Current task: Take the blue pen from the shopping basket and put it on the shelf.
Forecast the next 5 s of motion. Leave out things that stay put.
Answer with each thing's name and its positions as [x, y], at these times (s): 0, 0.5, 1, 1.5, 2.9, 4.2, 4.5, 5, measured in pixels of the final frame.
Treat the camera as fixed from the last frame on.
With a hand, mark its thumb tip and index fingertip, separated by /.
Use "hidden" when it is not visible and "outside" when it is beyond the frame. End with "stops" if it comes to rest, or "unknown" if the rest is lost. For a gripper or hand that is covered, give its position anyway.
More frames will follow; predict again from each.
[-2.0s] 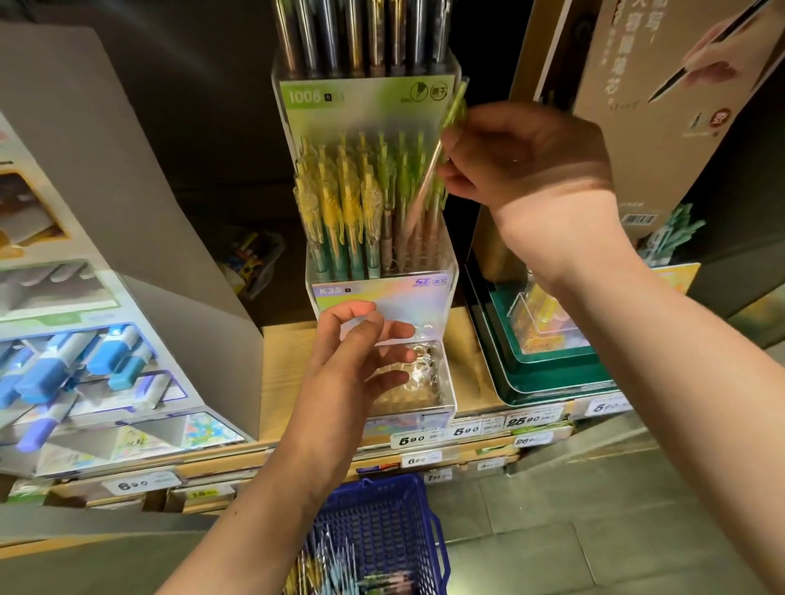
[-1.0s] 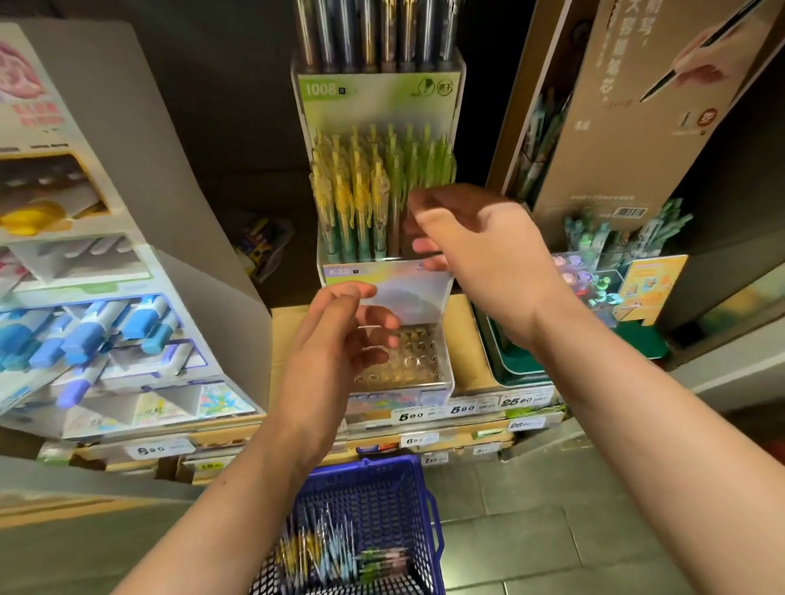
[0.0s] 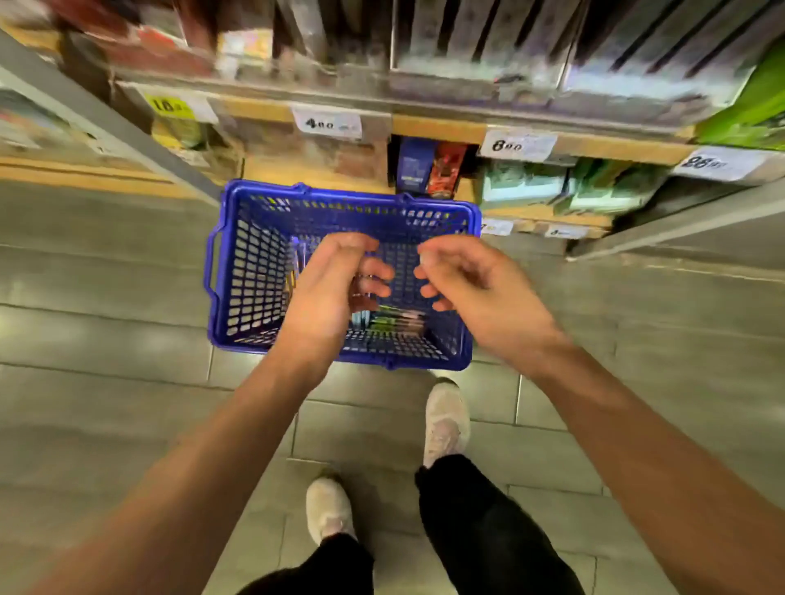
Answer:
bunch of green and pink pens: [397, 321] [397, 321] [386, 318] [402, 306] [339, 273] [342, 274] stops
green and pink pen: hidden hidden hidden hidden [394, 325] [394, 325] [396, 323] [385, 286]
left hand: [359, 241]/[376, 249] [374, 274]/[378, 285] [362, 264]/[366, 278] [358, 268]/[363, 282] [338, 249]/[339, 254] [350, 257]/[353, 262] [349, 258]/[350, 264] [364, 251]/[359, 261]
right hand: [418, 260]/[412, 257] [401, 310]/[401, 295] [405, 318]/[383, 293] [409, 313]/[401, 294] [343, 283]/[341, 284] [386, 307]/[391, 304] [406, 317]/[407, 311] [383, 271]/[381, 274]

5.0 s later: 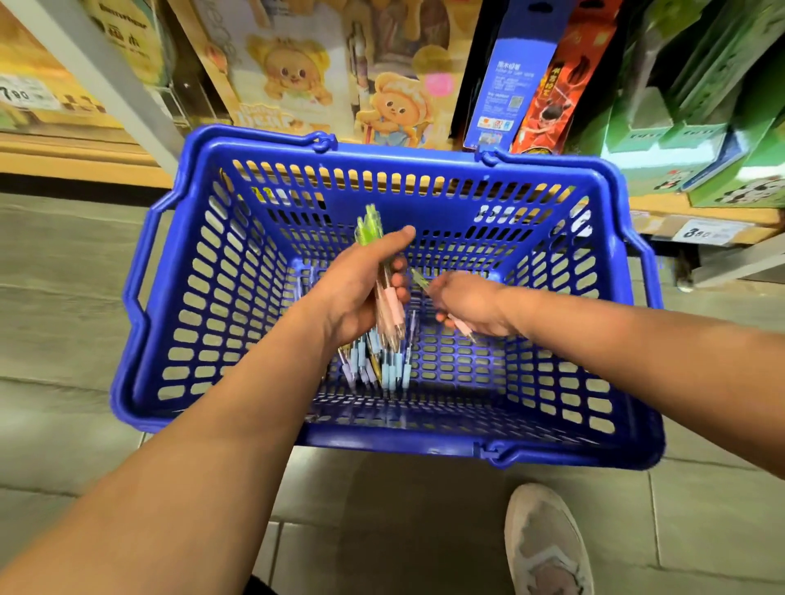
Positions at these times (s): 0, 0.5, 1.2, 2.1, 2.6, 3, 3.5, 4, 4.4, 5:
bunch of green and pink pens: [383, 282] [423, 288] hidden hidden hidden hidden hidden hidden hidden hidden
green and pink pen: [444, 308] [606, 252] hidden hidden hidden hidden hidden hidden hidden hidden
left hand: [417, 237]/[406, 255] [464, 211]/[530, 212] unknown
right hand: [430, 296]/[426, 300] [503, 252]/[467, 233] unknown

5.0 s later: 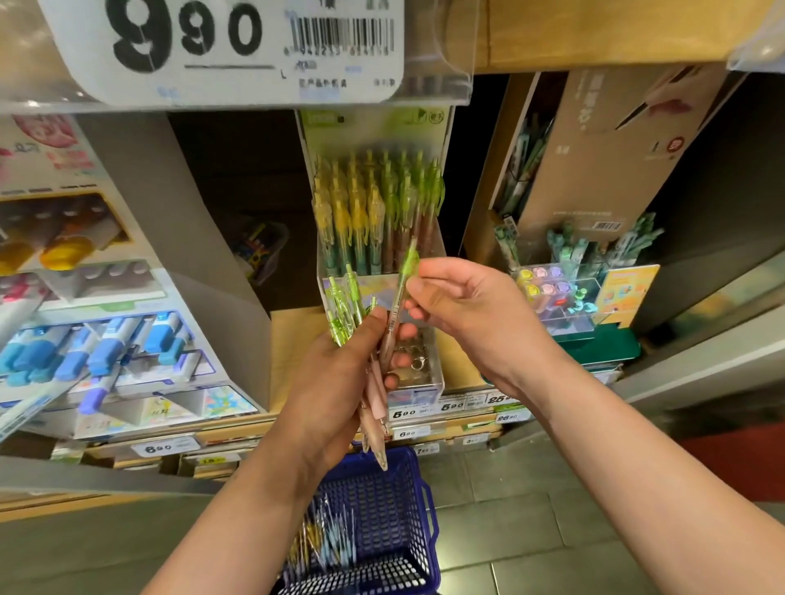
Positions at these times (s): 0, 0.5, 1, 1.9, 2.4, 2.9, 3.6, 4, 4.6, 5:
bunch of green and pink pens: [363, 368] [373, 376] [372, 378] [379, 373] [387, 368] [386, 368] [385, 369] [386, 363] [375, 372] [365, 391]
green and pink pen: [399, 307] [448, 179] [443, 186] [431, 215] hidden hidden hidden hidden hidden hidden
green and pink pen: hidden hidden hidden [393, 350] [408, 332] [405, 323] [444, 199] [438, 220] hidden hidden
green and pink pen: hidden hidden hidden hidden hidden hidden [398, 347] [400, 335] [418, 270] [412, 193]
left hand: [385, 310]/[413, 319] [391, 320]/[393, 319] [388, 330]/[390, 327] [393, 337]/[409, 323] [397, 321]/[419, 313] [392, 320]/[416, 326] [411, 316]/[417, 317] [403, 308]/[411, 310] [386, 312]/[404, 321] [368, 315]/[382, 339]
right hand: [407, 286]/[405, 275] [456, 158]/[459, 159] [457, 156]/[462, 152] [418, 259]/[427, 270] [411, 304]/[399, 311] [403, 300]/[403, 301] [459, 182]/[453, 171] [444, 220]/[445, 215] [433, 252]/[428, 257] [429, 181]/[423, 175]

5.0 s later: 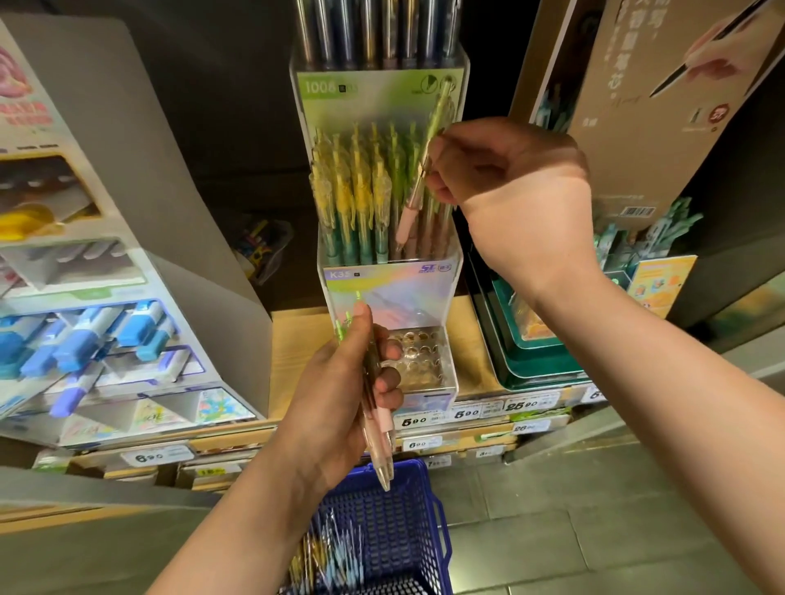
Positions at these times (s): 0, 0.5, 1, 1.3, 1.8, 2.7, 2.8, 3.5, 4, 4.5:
bunch of green and pink pens: [372, 393] [370, 390] [380, 387] [377, 391] [370, 409] [384, 387] [387, 382] hidden hidden hidden
green and pink pen: [423, 168] [401, 211] stops
green and pink pen: hidden hidden [399, 345] [400, 321] [446, 170] [418, 211] stops
green and pink pen: hidden hidden hidden hidden hidden [392, 355] [395, 349] [480, 176] [437, 210] [435, 211]
green and pink pen: hidden hidden hidden hidden hidden [377, 402] [381, 396] [376, 398] [390, 367] [410, 320]
left hand: [375, 308]/[390, 335] [390, 321]/[394, 337] [401, 303]/[436, 317] [391, 309]/[431, 326] [383, 340]/[378, 339] [388, 322]/[404, 321] [388, 317]/[406, 319] [368, 306]/[376, 329] [398, 316]/[393, 309] [410, 306]/[418, 287]
right hand: [442, 154]/[435, 149] [408, 216]/[405, 207] [399, 293]/[395, 306] [405, 289]/[403, 292] [460, 167]/[453, 156] [422, 226]/[423, 234] [415, 252]/[421, 269] [506, 147]/[507, 136] [441, 202]/[442, 185] [439, 250]/[439, 263]

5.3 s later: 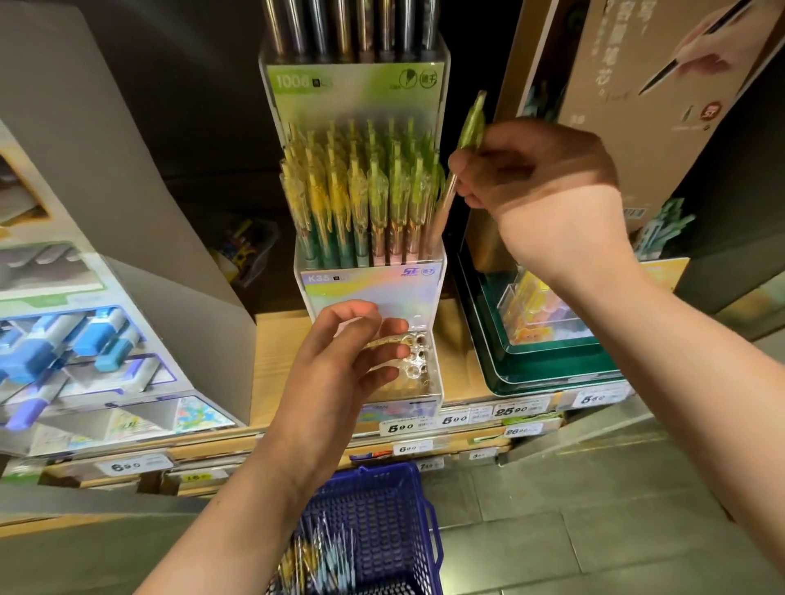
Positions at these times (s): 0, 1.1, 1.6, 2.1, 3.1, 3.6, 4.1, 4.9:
green and pink pen: [455, 175] [422, 228] hidden hidden hidden hidden hidden hidden
bunch of blue pens: hidden hidden hidden hidden [355, 554] [310, 575] [288, 590] [292, 585]
left hand: [377, 318]/[379, 312] [310, 356]/[341, 357] [243, 568]/[256, 562] [299, 577]/[305, 574] [304, 546]/[310, 551] [321, 554]/[322, 548] [302, 558]/[307, 561] [303, 557]/[309, 557]
right hand: [453, 158]/[457, 157] [393, 332]/[370, 326] [327, 531]/[321, 522] [349, 579]/[348, 573] [351, 538]/[350, 517] [312, 538]/[313, 541] [333, 554]/[334, 528] [347, 548]/[342, 519]

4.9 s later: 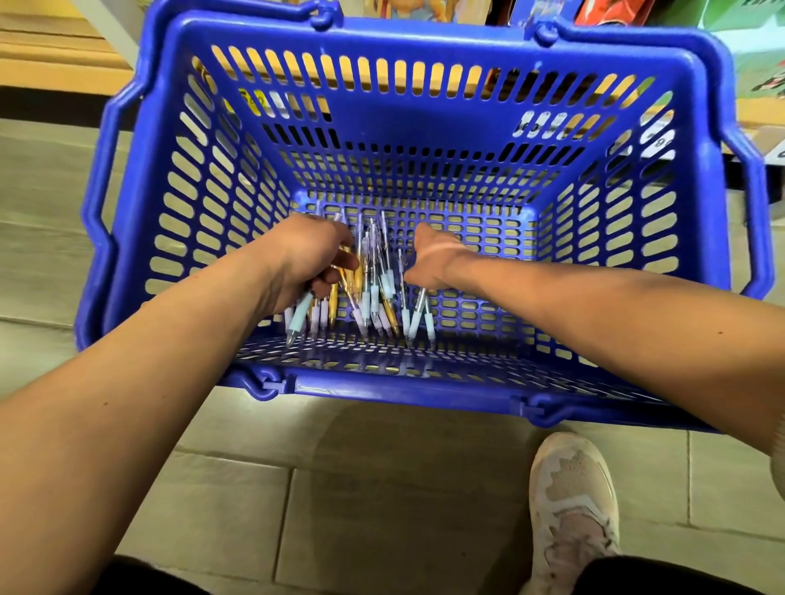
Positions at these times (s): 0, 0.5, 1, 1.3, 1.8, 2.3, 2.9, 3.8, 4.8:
bunch of blue pens: [313, 282] [324, 275] [309, 263] [317, 259] [296, 258] [305, 264] [296, 258] [282, 262] [286, 236]
blue pen: [422, 298] [414, 268] [333, 233] hidden hidden hidden hidden hidden hidden
blue pen: [402, 294] [402, 294] [402, 294] [402, 294] [407, 282] [331, 243] [305, 260] hidden hidden
blue pen: hidden hidden hidden hidden [384, 264] [384, 264] [384, 264] [385, 239] [296, 228]
left hand: [342, 239]/[354, 248] [345, 227]/[355, 239] [343, 194]/[350, 229] [355, 205]/[347, 224] [336, 224]/[331, 226] [323, 223]/[349, 236] [341, 189]/[331, 218] [296, 222]/[306, 223] [307, 187]/[297, 209]
right hand: [421, 278]/[417, 236] [411, 239]/[418, 248] [345, 158]/[336, 184] [394, 259]/[415, 251] [399, 262]/[409, 237] [327, 214]/[319, 200] [366, 247]/[385, 253] [387, 254]/[399, 254] [382, 274]/[401, 281]

